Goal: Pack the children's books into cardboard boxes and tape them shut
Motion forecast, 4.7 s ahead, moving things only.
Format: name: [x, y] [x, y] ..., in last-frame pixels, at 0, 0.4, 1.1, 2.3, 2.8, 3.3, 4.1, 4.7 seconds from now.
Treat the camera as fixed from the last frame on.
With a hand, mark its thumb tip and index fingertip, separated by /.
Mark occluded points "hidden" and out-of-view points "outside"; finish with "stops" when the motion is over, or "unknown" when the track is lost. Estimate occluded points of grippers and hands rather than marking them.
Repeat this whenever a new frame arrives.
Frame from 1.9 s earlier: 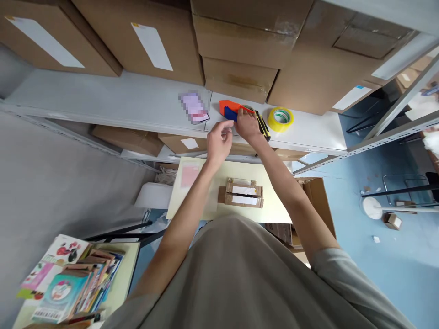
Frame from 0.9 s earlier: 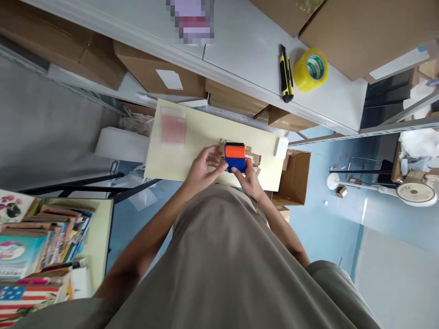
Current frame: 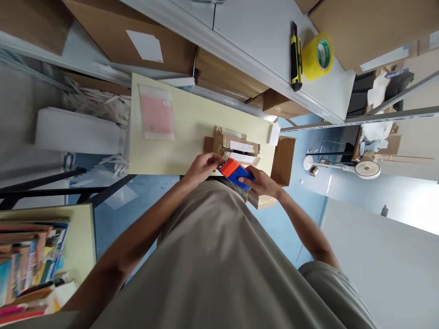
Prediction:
orange and blue tape dispenser: [237, 174] [261, 170] [245, 153] [248, 156] [255, 153] [251, 155] [277, 157] [262, 155]
left hand: [228, 159]/[223, 163] [215, 147]/[211, 152] [217, 147]/[216, 150] [233, 148]/[234, 142] [228, 154]/[228, 143] [242, 162]/[236, 137] stops
right hand: [237, 178]/[243, 177] [256, 173]/[268, 175] [241, 155]/[256, 158] [245, 156]/[258, 158] [251, 156]/[260, 157] [250, 157]/[249, 153] [275, 160]/[278, 159] [265, 158]/[264, 158]

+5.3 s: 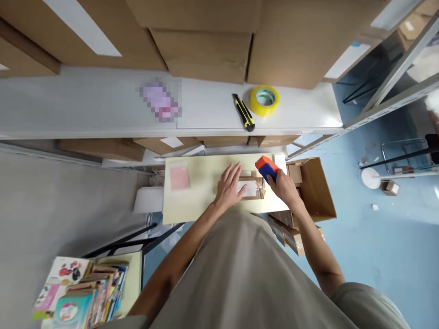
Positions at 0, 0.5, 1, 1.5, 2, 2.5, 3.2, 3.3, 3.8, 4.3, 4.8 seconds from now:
orange and blue tape dispenser: [268, 169] [209, 103] [212, 108] stops
small cardboard box with white labels: [247, 187] [241, 189] [243, 186] [244, 184] [240, 180] [236, 179] [236, 183] [235, 185] [235, 186] [236, 188] [237, 182]
left hand: [245, 184]/[242, 164] [212, 135]/[215, 118] [223, 190]/[222, 185] [225, 185]/[225, 194] [224, 191]/[222, 188] [215, 190]/[216, 185] [217, 184]/[216, 192] [214, 183]/[214, 190] [224, 193]/[217, 182] [219, 193]/[218, 181] [216, 188]/[216, 181]
right hand: [269, 176]/[274, 173] [216, 117]/[213, 105] [255, 179]/[261, 168] [258, 185]/[256, 185] [260, 184]/[256, 183] [256, 185]/[253, 184] [260, 181]/[255, 189] [258, 181]/[256, 188] [251, 182]/[252, 173] [245, 179]/[250, 169] [248, 164]/[253, 168]

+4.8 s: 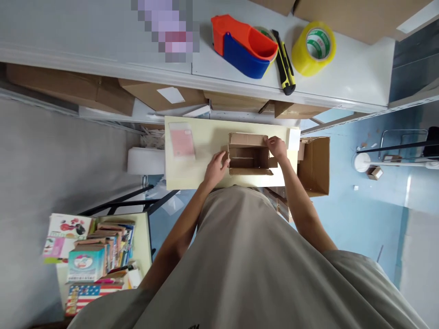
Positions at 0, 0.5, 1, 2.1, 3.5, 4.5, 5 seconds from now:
pink booklet in clear sleeve: [182, 142] [180, 135] [173, 134] [240, 156] [249, 156] hidden hidden
left hand: [226, 159]/[225, 151] [195, 147]/[181, 137] [172, 145]/[171, 141] [227, 156]/[216, 142] [235, 165]/[235, 155] [230, 160]/[229, 142] [230, 159]/[228, 152]
right hand: [262, 136]/[266, 142] [271, 154]/[270, 155] [255, 158]/[252, 159] [252, 152]/[250, 154] [268, 159]/[265, 156] [264, 158]/[267, 141] [264, 156]/[262, 155]

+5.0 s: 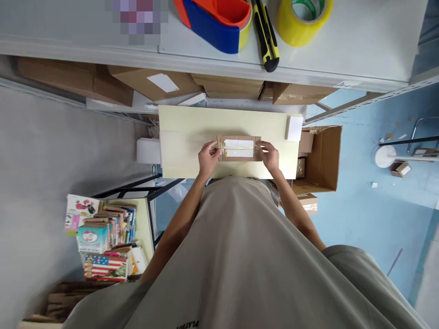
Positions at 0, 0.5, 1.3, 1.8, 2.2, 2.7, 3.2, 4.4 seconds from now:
orange and blue tape dispenser: [215, 20] [215, 20] [214, 57] [225, 143] [223, 158] [221, 172] [246, 166] [247, 150]
left hand: [220, 149]/[219, 142] [215, 139]/[215, 135] [205, 105]/[202, 91] [214, 164]/[214, 162] [199, 156]/[205, 148] [202, 159]/[208, 159] [203, 148]/[206, 152] [220, 146]/[218, 145]
right hand: [256, 147]/[255, 146] [256, 140]/[254, 140] [208, 83]/[220, 68] [212, 161]/[223, 150] [212, 168]/[222, 161] [213, 183]/[224, 175] [226, 170]/[252, 173] [233, 153]/[255, 155]

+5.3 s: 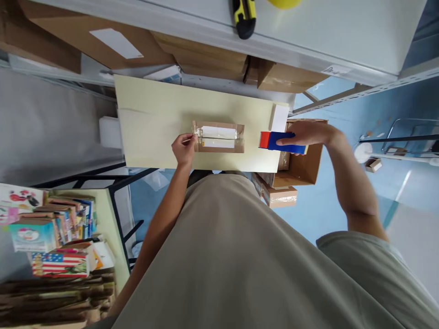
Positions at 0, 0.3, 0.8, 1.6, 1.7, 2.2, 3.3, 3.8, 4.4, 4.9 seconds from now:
orange and blue tape dispenser: [281, 142] [271, 141] [269, 144] [239, 102] [219, 69] outside outside stops
small cardboard box with white labels: [219, 137] [219, 137] [219, 137] [219, 137] [219, 137] [219, 137] [220, 138] [219, 138] [220, 142] [196, 121]
left hand: [196, 133]/[192, 135] [195, 134]/[191, 137] [194, 136]/[190, 136] [186, 103]/[192, 103] [180, 86]/[187, 86] [117, 3]/[133, 4] [198, 133]/[199, 133] [205, 138]/[199, 141] [201, 139]/[199, 143] [176, 141]/[177, 132]
right hand: [273, 145]/[291, 146] [261, 146]/[273, 141] [254, 148]/[254, 148] [237, 117]/[246, 115] [220, 95]/[229, 85] outside [242, 140]/[243, 131] [234, 139]/[243, 132] [239, 142]/[241, 142] [218, 144]/[216, 136]

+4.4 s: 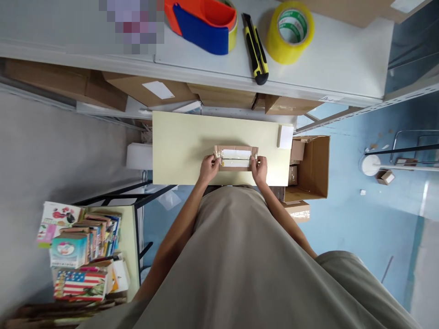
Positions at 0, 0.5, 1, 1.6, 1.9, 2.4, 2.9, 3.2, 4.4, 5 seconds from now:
orange and blue tape dispenser: [202, 23] [202, 23] [201, 25] [221, 79] [226, 157] [242, 172] [248, 182] [249, 184] [257, 164] [253, 162]
small cardboard box with white labels: [236, 158] [215, 142] [212, 145] stops
left hand: [220, 156]/[219, 159] [198, 159]/[200, 152] [181, 129]/[185, 118] [189, 149]/[195, 141] [212, 172]/[213, 168] [235, 181]/[234, 174] [244, 182]/[242, 178] [243, 180]/[241, 181] [223, 160]/[222, 160] [216, 157]/[210, 157]
right hand: [253, 157]/[254, 157] [234, 160]/[232, 153] [205, 49]/[206, 10] [213, 98]/[224, 88] [216, 168]/[221, 163] [240, 181]/[240, 177] [250, 192]/[251, 184] [253, 193]/[253, 186] [257, 170]/[261, 163] [254, 168]/[257, 162]

